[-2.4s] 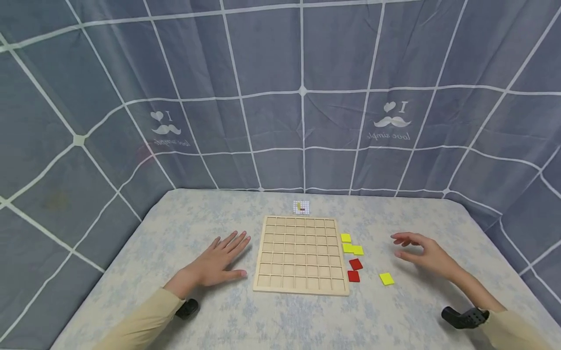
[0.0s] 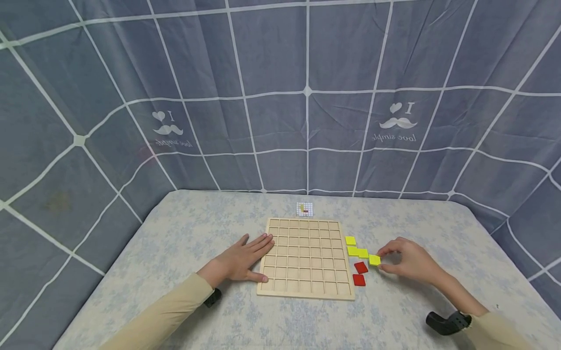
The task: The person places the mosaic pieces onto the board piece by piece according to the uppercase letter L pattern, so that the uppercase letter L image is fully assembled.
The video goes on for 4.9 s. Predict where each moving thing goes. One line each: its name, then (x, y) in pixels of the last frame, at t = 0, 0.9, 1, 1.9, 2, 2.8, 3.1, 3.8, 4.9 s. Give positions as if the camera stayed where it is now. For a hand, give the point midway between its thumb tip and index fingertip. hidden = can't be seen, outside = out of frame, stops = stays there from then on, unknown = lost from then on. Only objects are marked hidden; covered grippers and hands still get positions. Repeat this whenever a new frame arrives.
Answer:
yellow square tile: (374, 260) (320, 233) (314, 231) (294, 231) stops
right hand: (376, 264) (320, 237) (314, 235) (293, 233) (293, 232) (293, 233) (293, 233) (337, 225) (363, 256)

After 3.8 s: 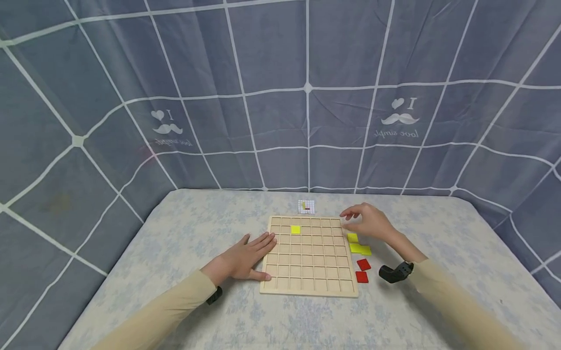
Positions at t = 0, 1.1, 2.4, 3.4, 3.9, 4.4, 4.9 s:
yellow square tile: (366, 250) (366, 250) (317, 226) (295, 236) stops
right hand: (339, 223) (365, 254) (317, 229) (294, 239) (294, 241) (295, 238) (323, 227)

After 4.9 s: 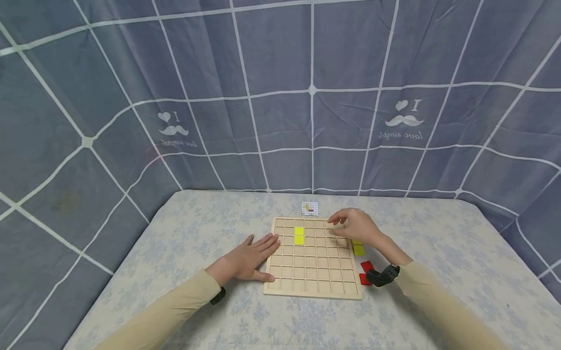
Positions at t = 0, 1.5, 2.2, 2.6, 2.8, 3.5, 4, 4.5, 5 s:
yellow square tile: (357, 242) (357, 239) (354, 231) (338, 227) (328, 228) (304, 242) (300, 248) stops
right hand: (326, 229) (359, 241) (356, 235) (339, 231) (329, 232) (305, 245) (301, 250) stops

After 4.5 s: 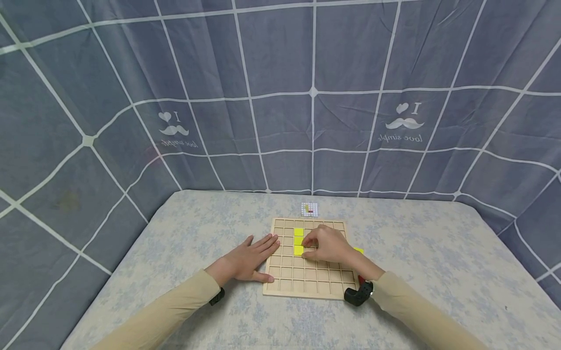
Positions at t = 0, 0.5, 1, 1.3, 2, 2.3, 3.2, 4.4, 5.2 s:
yellow square tile: (360, 251) (360, 251) (360, 251) (360, 251) (360, 251) (360, 251) (359, 252) (330, 244) (301, 257)
right hand: (300, 253) (299, 253) (302, 251) (314, 241) (349, 240) (359, 250) (361, 256) (332, 247) (302, 259)

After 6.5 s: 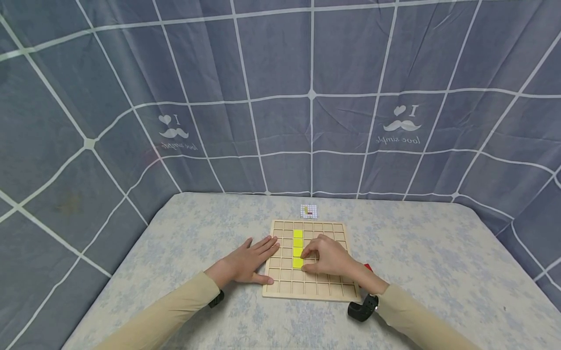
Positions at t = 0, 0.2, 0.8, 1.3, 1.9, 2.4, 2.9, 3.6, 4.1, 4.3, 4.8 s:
red square tile: (368, 267) (368, 267) (368, 267) (368, 267) (368, 267) (368, 267) (368, 267) (367, 270) (367, 269) (366, 268) (360, 255)
right hand: (299, 266) (300, 266) (299, 265) (299, 265) (321, 252) (353, 251) (367, 268) (368, 272) (369, 272) (369, 270) (362, 258)

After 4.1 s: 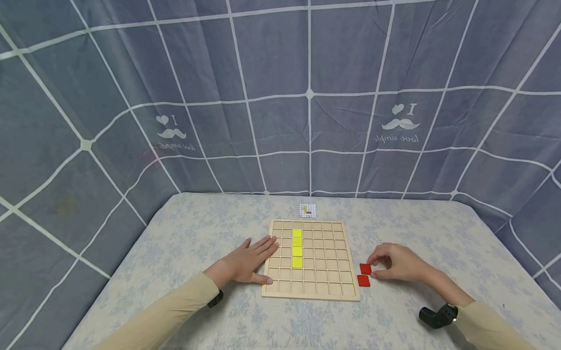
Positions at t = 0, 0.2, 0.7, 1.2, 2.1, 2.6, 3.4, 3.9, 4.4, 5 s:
red square tile: (366, 268) (365, 267) (359, 254) (335, 248) (311, 262) stops
right hand: (368, 272) (368, 269) (361, 257) (336, 251) (313, 264) (311, 265) (315, 262) (336, 255) (356, 264) (365, 281)

